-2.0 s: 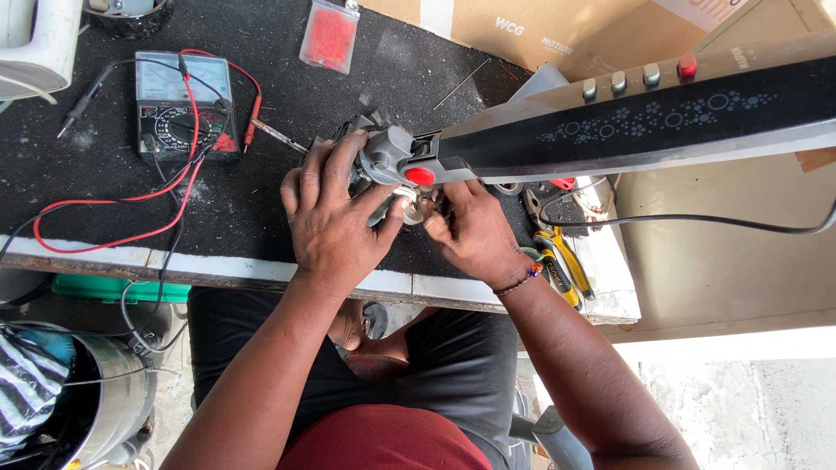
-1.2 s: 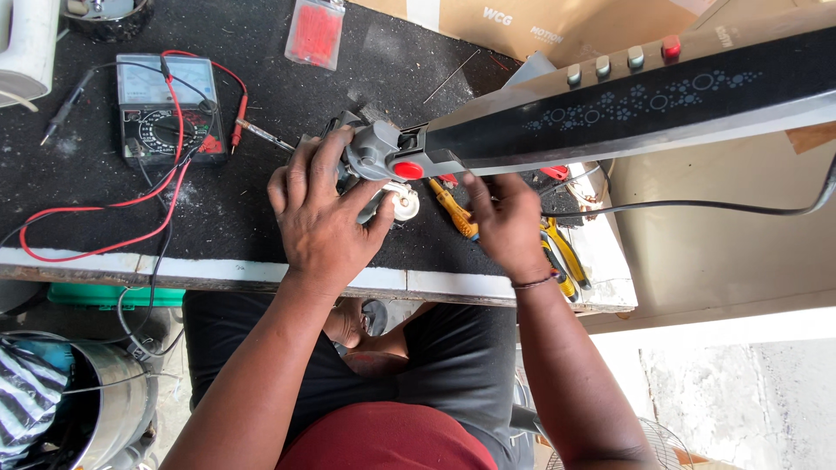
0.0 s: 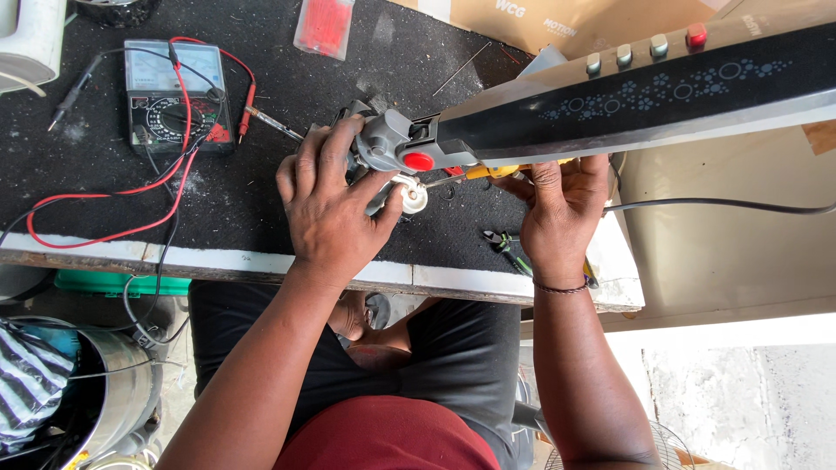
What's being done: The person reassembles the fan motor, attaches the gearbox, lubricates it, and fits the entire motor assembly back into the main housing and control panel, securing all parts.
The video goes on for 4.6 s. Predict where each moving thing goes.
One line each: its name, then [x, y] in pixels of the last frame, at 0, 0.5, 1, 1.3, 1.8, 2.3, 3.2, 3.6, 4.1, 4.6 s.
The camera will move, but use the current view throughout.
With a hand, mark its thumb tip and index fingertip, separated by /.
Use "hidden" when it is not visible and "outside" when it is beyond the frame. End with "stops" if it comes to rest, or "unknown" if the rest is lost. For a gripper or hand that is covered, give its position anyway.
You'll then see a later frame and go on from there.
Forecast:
yellow-handled screwdriver: [496, 170] [497, 168] [494, 166] [489, 164] [501, 163] [501, 175] [480, 170] stops
right hand: [545, 153]/[565, 132] [551, 154]/[574, 125] [547, 152]/[588, 116] [560, 153]/[579, 118] [556, 161]/[577, 124] [550, 180]/[577, 164] [499, 166]/[513, 140] [483, 164]/[520, 140] [491, 168]/[518, 135] [490, 167]/[530, 144]

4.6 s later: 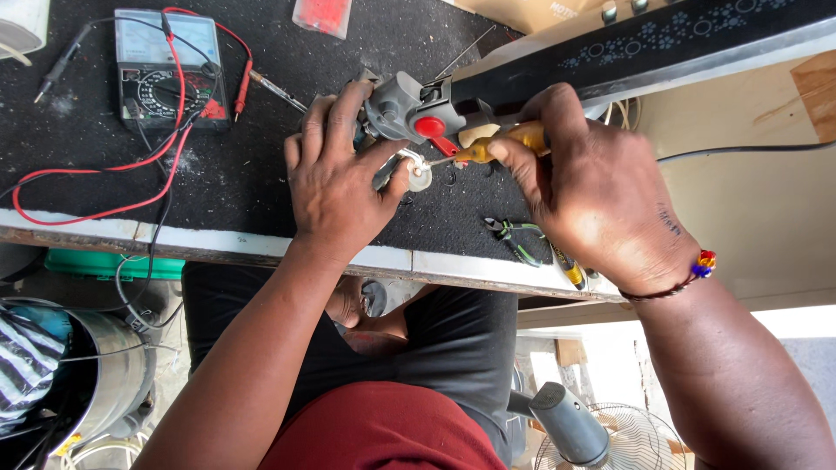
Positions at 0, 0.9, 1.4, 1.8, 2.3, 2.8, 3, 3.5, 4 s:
yellow-handled screwdriver: [489, 148] [492, 144] [496, 133] [498, 135] [499, 138] [502, 135] [505, 145] [505, 137] [501, 138]
right hand: [498, 144]/[539, 121] [503, 147]/[529, 126] [512, 135]/[536, 96] [534, 134]/[559, 84] [518, 131]/[551, 107] [550, 136]/[555, 107] [539, 148]/[561, 114] [542, 142]/[559, 107] [529, 138]/[549, 111]

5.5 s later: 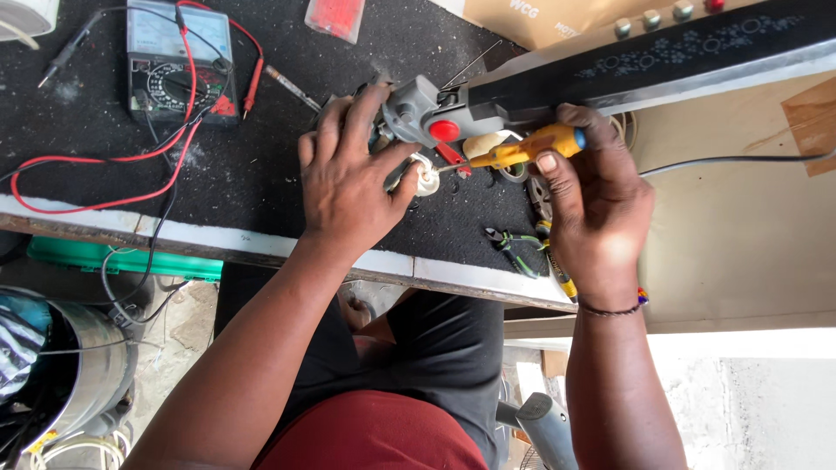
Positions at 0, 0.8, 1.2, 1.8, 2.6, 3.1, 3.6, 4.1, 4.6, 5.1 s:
yellow-handled screwdriver: [516, 153] [510, 161] [504, 156] [520, 168] [519, 163] [533, 165] [515, 154] [569, 161] [482, 206] [492, 208]
left hand: [417, 170]/[416, 152] [416, 174]/[417, 154] [417, 171]/[415, 152] [415, 173]/[413, 154] [417, 171]/[416, 153] [415, 175]/[415, 155] [415, 176]/[413, 157] [414, 177]/[413, 156] [389, 168]/[413, 149] [394, 155]/[388, 103]
right hand: [541, 157]/[563, 116] [535, 155]/[556, 123] [529, 150]/[551, 104] [530, 159]/[558, 121] [542, 152]/[550, 124] [553, 142]/[584, 142] [537, 141]/[566, 140] [586, 159]/[607, 166] [474, 225]/[490, 215] [397, 200]/[434, 149]

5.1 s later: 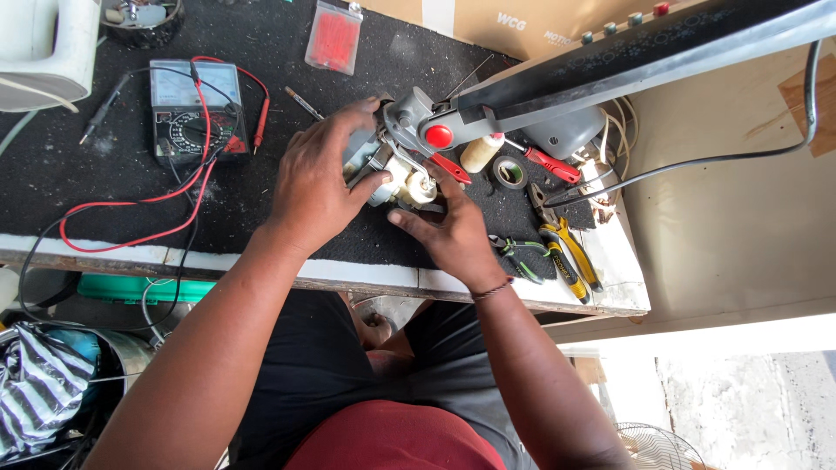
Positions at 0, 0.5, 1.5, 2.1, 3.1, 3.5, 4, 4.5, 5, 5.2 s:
fan motor assembly with control panel column: [452, 124] [460, 116] [416, 143] [383, 126] [402, 143] [403, 143] [392, 146] [396, 144] [388, 145] [381, 138]
grey plastic motor cover: [563, 131] [563, 131] [563, 131] [563, 131] [575, 101] [557, 103] [539, 108] [598, 125] [527, 192] [477, 218]
left hand: [387, 173]/[375, 127] [360, 156]/[360, 116] [326, 220]/[336, 181] [306, 203]/[303, 183] [358, 193]/[333, 170] [357, 184]/[341, 170] [349, 189]/[299, 216] [357, 240]/[304, 153] [354, 225]/[307, 149] [330, 202]/[294, 144]
right hand: [395, 215]/[428, 164] [378, 206]/[419, 154] [401, 255]/[423, 182] [538, 193]/[546, 172] [565, 147]/[589, 119] [541, 157]/[606, 99] [553, 153]/[600, 93] [616, 178]/[660, 104] [579, 257]/[646, 184] [529, 286]/[589, 214]

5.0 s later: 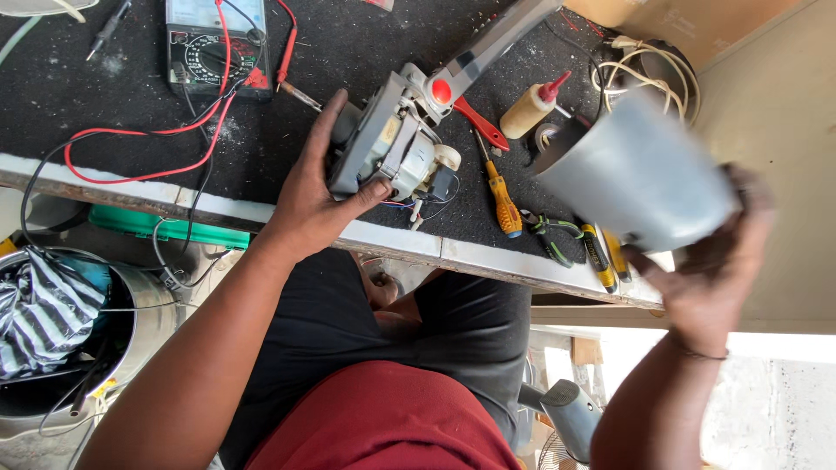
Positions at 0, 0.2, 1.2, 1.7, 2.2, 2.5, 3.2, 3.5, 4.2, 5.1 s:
fan motor assembly with control panel column: [432, 99] [425, 90] [423, 71] [430, 80] [438, 82] [441, 85] [431, 75] [433, 61] [397, 61] [390, 55]
grey plastic motor cover: [636, 176] [568, 201] [400, 159] [412, 156] [410, 153] [414, 152] [399, 140] [379, 125] [366, 105] [357, 87]
left hand: [384, 187]/[340, 95] [361, 158]/[325, 87] [327, 136]/[323, 75] [355, 161]/[323, 80] [369, 167]/[326, 72] [371, 159]/[342, 89] [359, 183]/[327, 94] [339, 160]/[330, 112] [327, 137]/[320, 102] [316, 121]/[313, 98]
right hand: [627, 249]/[729, 176] [567, 273]/[650, 202] [434, 231]/[487, 145] [432, 205]/[493, 146] [420, 220]/[502, 139] [415, 224]/[504, 138] [387, 209]/[508, 94] [380, 189]/[487, 66] [378, 181]/[432, 31] [373, 169]/[418, 4]

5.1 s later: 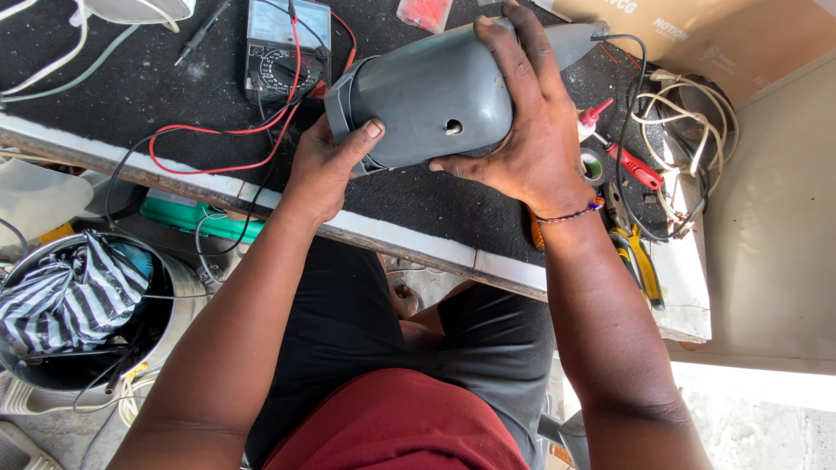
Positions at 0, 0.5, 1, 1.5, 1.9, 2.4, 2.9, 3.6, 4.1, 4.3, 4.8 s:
fan motor assembly with control panel column: [451, 72] [455, 72] [448, 71] [447, 72] [449, 78] [483, 83] [495, 117] [496, 121] stops
grey plastic motor cover: [428, 97] [430, 99] [429, 93] [427, 91] [425, 101] [444, 137] [464, 183] stops
left hand: [374, 128]/[371, 109] [375, 129]/[371, 108] [371, 124]/[368, 104] [371, 124]/[367, 106] [371, 125]/[366, 106] [396, 162]/[374, 108] [421, 185]/[406, 125] [449, 122]/[446, 100] [413, 89]/[426, 79] [336, 129]/[354, 131] [400, 123]/[396, 120]
right hand: [427, 174]/[487, 27] [431, 171]/[492, 29] [406, 163]/[492, 72] [408, 154]/[480, 75] [400, 156]/[466, 97] [472, 163]/[538, 88] [486, 217]/[534, 166] [475, 217]/[525, 163] [486, 217]/[540, 163] [470, 233]/[536, 167] [548, 202]/[528, 165]

